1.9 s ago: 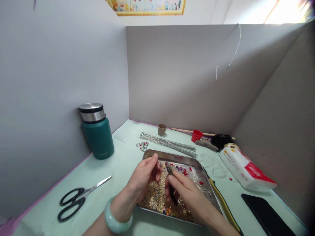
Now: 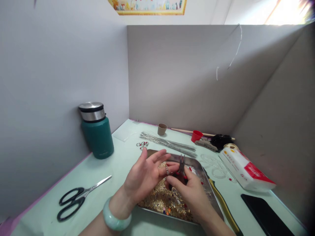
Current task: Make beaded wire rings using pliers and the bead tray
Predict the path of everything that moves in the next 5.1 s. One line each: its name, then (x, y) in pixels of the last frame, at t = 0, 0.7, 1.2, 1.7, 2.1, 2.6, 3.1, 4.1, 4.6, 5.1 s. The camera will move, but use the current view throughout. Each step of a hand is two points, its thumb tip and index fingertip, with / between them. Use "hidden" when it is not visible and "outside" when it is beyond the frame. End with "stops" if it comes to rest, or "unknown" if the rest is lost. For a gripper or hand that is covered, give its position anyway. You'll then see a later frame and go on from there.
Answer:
beaded wire ring: (167, 170) (166, 171) (165, 170) (167, 173) (166, 176) (167, 174) (167, 179) (168, 184) (167, 179) (170, 175)
left hand: (148, 146)/(167, 151) (146, 147)/(169, 152) (143, 146)/(165, 150) (144, 148)/(169, 149) (143, 150)/(173, 155) (153, 170)/(178, 196) (160, 210)/(182, 221) (151, 224)/outside (150, 200)/(181, 211) (164, 174)/(180, 167)
right hand: (168, 175)/(167, 163) (168, 171)/(170, 172) (172, 169)/(173, 160) (169, 176)/(168, 167) (169, 173)/(167, 170) (164, 181)/(164, 172) (166, 180)/(165, 174) (166, 191)/(166, 182) (165, 188)/(164, 177) (172, 172)/(172, 165)

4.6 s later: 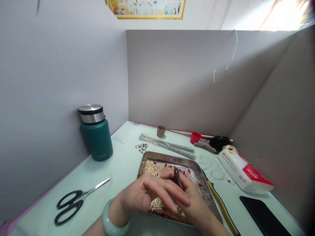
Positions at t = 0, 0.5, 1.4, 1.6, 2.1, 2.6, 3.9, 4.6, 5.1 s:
small black-handled pliers: (177, 178) (186, 172) (178, 177) (181, 176) (181, 174) (181, 173) (168, 180) stops
beaded wire ring: (165, 181) (168, 177) (166, 173) (168, 173) (169, 172) (169, 171) (158, 164) (160, 165) (161, 165)
left hand: (148, 202)/(179, 213) (162, 177)/(179, 169) (166, 172)/(164, 167) (168, 171)/(167, 168) (171, 172)/(169, 171) (172, 173)/(167, 173) (159, 161)/(160, 157) (160, 161)/(160, 164) (161, 164)/(161, 164)
right hand: (164, 190)/(163, 179) (170, 174)/(170, 167) (166, 178)/(169, 180) (168, 175)/(170, 178) (169, 174)/(169, 175) (168, 173)/(168, 171) (165, 193)/(158, 187) (165, 188)/(158, 183) (164, 188)/(158, 187)

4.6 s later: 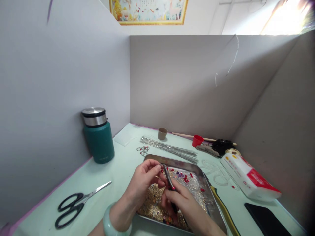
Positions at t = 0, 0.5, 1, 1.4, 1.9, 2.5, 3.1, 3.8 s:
small black-handled pliers: (170, 184) (170, 184) (170, 184) (170, 183) (171, 186) (172, 194) stops
left hand: (162, 165)/(161, 167) (163, 167)/(162, 168) (164, 167)/(162, 169) (164, 167)/(163, 170) (158, 162)/(157, 165) (161, 166)/(158, 165) (166, 169)/(163, 169) (167, 171)/(164, 171)
right hand: (166, 192)/(159, 187) (165, 192)/(160, 191) (165, 191)/(158, 186) (167, 191)/(160, 187) (173, 193)/(173, 189) (183, 183)/(187, 184) outside outside/(296, 234)

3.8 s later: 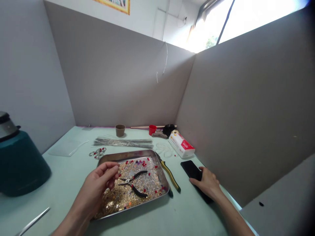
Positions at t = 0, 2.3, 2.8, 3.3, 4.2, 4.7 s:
beaded wire ring: (119, 167) (121, 167) (122, 167) (122, 168) (122, 168) (129, 174)
left hand: (120, 165)/(119, 166) (124, 168)/(122, 169) (124, 169)/(122, 169) (124, 169)/(122, 168) (124, 169)/(122, 168) (128, 177)/(129, 169)

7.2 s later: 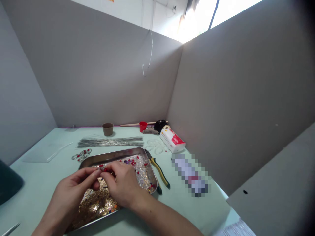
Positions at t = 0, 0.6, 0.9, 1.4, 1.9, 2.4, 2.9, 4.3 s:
beaded wire ring: (101, 168) (103, 167) (103, 169) (91, 168) (90, 168) (100, 169) (101, 169) (101, 175)
right hand: (102, 174)/(102, 173) (106, 169)/(104, 164) (102, 173)/(106, 176) (132, 166)/(135, 168) (119, 187)/(121, 193) (114, 191)/(119, 175) (114, 191)/(121, 177) (209, 199)/(203, 193)

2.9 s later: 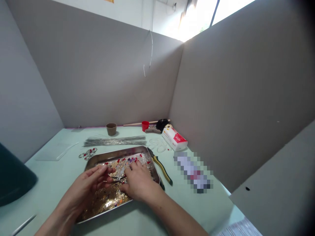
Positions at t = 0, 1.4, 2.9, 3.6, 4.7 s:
small black-handled pliers: (121, 180) (121, 180) (126, 176) (124, 164) (113, 169)
beaded wire ring: (107, 167) (107, 172) (102, 167) (95, 159) (100, 160)
left hand: (111, 168)/(113, 169) (111, 173)/(109, 181) (104, 164)/(105, 171) (93, 158)/(102, 163) (100, 162)/(104, 155)
right hand: (120, 187)/(126, 174) (211, 195)/(205, 190) (125, 189)/(126, 175) (126, 167)/(121, 168) (114, 172)/(104, 169)

